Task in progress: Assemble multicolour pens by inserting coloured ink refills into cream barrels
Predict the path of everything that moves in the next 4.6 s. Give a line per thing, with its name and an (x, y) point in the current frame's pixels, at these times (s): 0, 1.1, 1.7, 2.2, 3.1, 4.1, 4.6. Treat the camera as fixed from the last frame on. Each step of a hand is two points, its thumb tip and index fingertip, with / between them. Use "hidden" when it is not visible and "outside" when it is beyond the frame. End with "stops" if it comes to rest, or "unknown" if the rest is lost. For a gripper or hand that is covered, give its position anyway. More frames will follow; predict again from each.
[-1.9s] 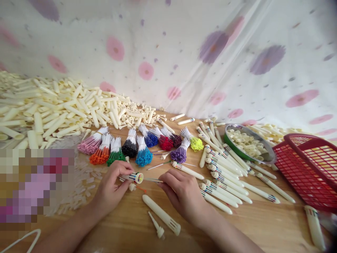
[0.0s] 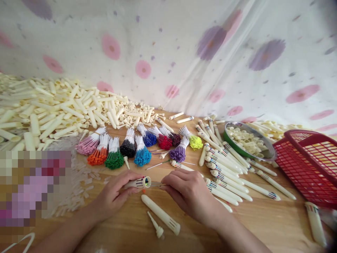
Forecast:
cream pen barrel with coloured sliders: (138, 183) (135, 186) (134, 186) (127, 182) (135, 183) (124, 175) (126, 176)
teal tweezers: (159, 185) (162, 186) (155, 190) (166, 176) (165, 165) stops
cream pen cap with stem: (156, 227) (156, 227) (156, 227) (156, 227) (156, 227) (149, 216) (140, 174)
left hand: (135, 187)/(143, 178) (136, 185)/(138, 184) (134, 187)/(137, 185) (129, 179)/(126, 180) (139, 187)/(138, 180) (122, 174)/(120, 175) (127, 177)/(128, 173)
right hand: (163, 184)/(165, 191) (168, 189)/(165, 187) (155, 197)/(153, 193) (169, 178)/(171, 179) (152, 190)/(145, 187) (152, 213)/(156, 216) (150, 176)/(143, 173)

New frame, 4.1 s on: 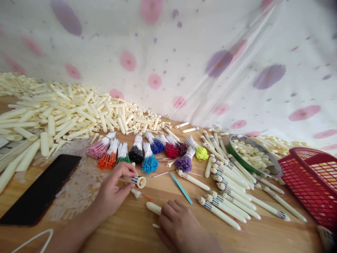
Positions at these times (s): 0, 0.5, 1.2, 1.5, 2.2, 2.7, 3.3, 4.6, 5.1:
cream pen barrel with coloured sliders: (135, 181) (137, 182) (139, 184) (140, 188) (139, 190) (140, 191) (138, 183) (140, 189) (139, 185)
cream pen cap with stem: (157, 226) (158, 180) (158, 185) (161, 188) (166, 190) (165, 190) (161, 198) (158, 199) (165, 188)
left hand: (133, 179)/(132, 180) (138, 183)/(139, 179) (140, 186)/(141, 182) (140, 188)/(142, 185) (139, 191)/(141, 186) (139, 192)/(142, 186) (134, 183)/(137, 180) (142, 189)/(143, 187) (139, 187)/(140, 183)
right hand: (159, 224)/(163, 228) (165, 183)/(157, 180) (166, 191)/(157, 194) (167, 195)/(159, 200) (167, 195)/(161, 191) (168, 194)/(161, 190) (166, 204)/(150, 196) (161, 199)/(153, 203) (173, 194)/(161, 189)

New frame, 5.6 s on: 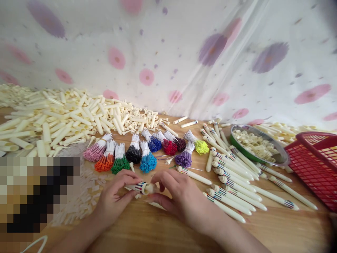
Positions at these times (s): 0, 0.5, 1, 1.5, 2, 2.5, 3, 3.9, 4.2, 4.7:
cream pen barrel with coloured sliders: (136, 187) (139, 186) (141, 181) (149, 179) (147, 189) (147, 187) (145, 188) (151, 187) (151, 185) (154, 186)
cream pen cap with stem: (150, 188) (151, 182) (155, 172) (162, 171) (160, 170) (161, 172) (152, 164) (158, 166) (158, 170) (160, 170)
left hand: (135, 187)/(139, 184) (140, 187)/(144, 183) (142, 182)/(145, 170) (142, 186)/(142, 188) (150, 184)/(150, 200) (147, 191)/(144, 193) (148, 191)/(151, 193) (151, 193)/(157, 187) (148, 190)/(155, 194) (153, 191)/(159, 188)
right hand: (148, 197)/(152, 186) (151, 170)/(156, 186) (156, 159)/(159, 174) (159, 158)/(163, 173) (156, 156)/(162, 169) (155, 159)/(164, 173) (157, 165)/(141, 170) (162, 156)/(142, 174) (158, 161)/(149, 175) (158, 162)/(151, 173)

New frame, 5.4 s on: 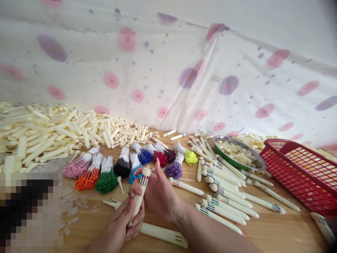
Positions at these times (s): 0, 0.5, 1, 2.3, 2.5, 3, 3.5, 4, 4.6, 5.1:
cream pen barrel with coloured sliders: (140, 195) (135, 196) (140, 202) (133, 197) (134, 197) (136, 199) (132, 198) (137, 198) (135, 197) (176, 168)
cream pen cap with stem: (146, 171) (139, 170) (148, 177) (142, 172) (144, 174) (145, 176) (139, 175) (145, 178) (144, 175) hidden
left hand: (136, 198)/(143, 211) (134, 195)/(138, 213) (137, 199)/(140, 219) (132, 202)/(124, 217) (130, 203)/(123, 222) (133, 208)/(124, 224) (128, 208)/(117, 227) (131, 208)/(122, 227) (138, 198)/(131, 218) (137, 205)/(148, 196)
right hand: (153, 161)/(135, 175) (139, 179)/(127, 179) (151, 165)/(137, 181) (142, 180)/(127, 183) (148, 178)/(126, 182) (160, 167)/(126, 183) (139, 189)/(120, 189) (151, 166)/(128, 185) (146, 167)/(138, 174) (181, 144)/(167, 149)

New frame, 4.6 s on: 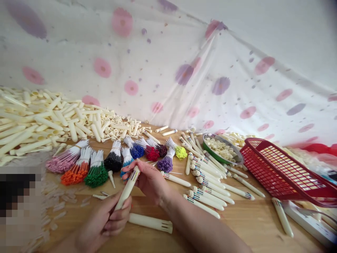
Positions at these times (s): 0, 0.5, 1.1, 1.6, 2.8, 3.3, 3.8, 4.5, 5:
cream pen barrel with coloured sliders: (127, 190) (168, 163) hidden hidden hidden hidden hidden hidden hidden
empty cream slotted pen barrel: (150, 223) (150, 223) (150, 223) (141, 217) (14, 207) (20, 198) (38, 206) (69, 219) (72, 214)
pink-tipped ink refill: hidden hidden hidden hidden (58, 165) (49, 164) (100, 171) (69, 219) (75, 211)
left hand: (130, 192)/(123, 210) (129, 198)/(139, 189) (111, 181)/(111, 169) (116, 193)/(122, 181) (28, 173)/(18, 189) (31, 163)/(45, 158) unknown
right hand: (139, 162)/(131, 169) (175, 141)/(161, 145) (162, 156)/(162, 158) (150, 218)/(145, 214) (61, 168)/(63, 162) (43, 183)/(50, 178) (126, 156)/(129, 155) (88, 229)/(53, 239) (87, 219)/(65, 225)

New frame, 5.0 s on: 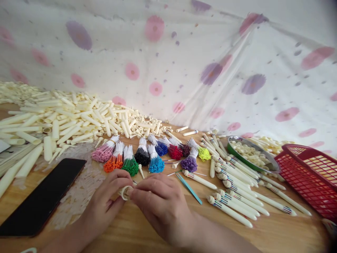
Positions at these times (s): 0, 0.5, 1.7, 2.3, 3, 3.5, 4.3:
empty cream slotted pen barrel: (125, 193) (128, 189) (121, 201) (127, 190) (100, 181) (101, 181) (105, 183)
pink-tipped ink refill: (130, 190) (140, 185) (135, 188) (138, 183) hidden hidden hidden
orange-tipped ink refill: hidden hidden hidden hidden hidden (108, 167) (146, 154)
left hand: (127, 191)/(133, 190) (130, 191)/(138, 186) (139, 198)/(143, 195) (139, 190)/(139, 177) (104, 162)/(104, 159) (104, 162)/(106, 158) (110, 163)/(111, 160)
right hand: (139, 199)/(125, 200) (144, 186)/(136, 186) (136, 203)/(131, 190) (138, 185)/(134, 183) (113, 167)/(111, 163) (111, 168)/(109, 164) (138, 152)/(132, 149)

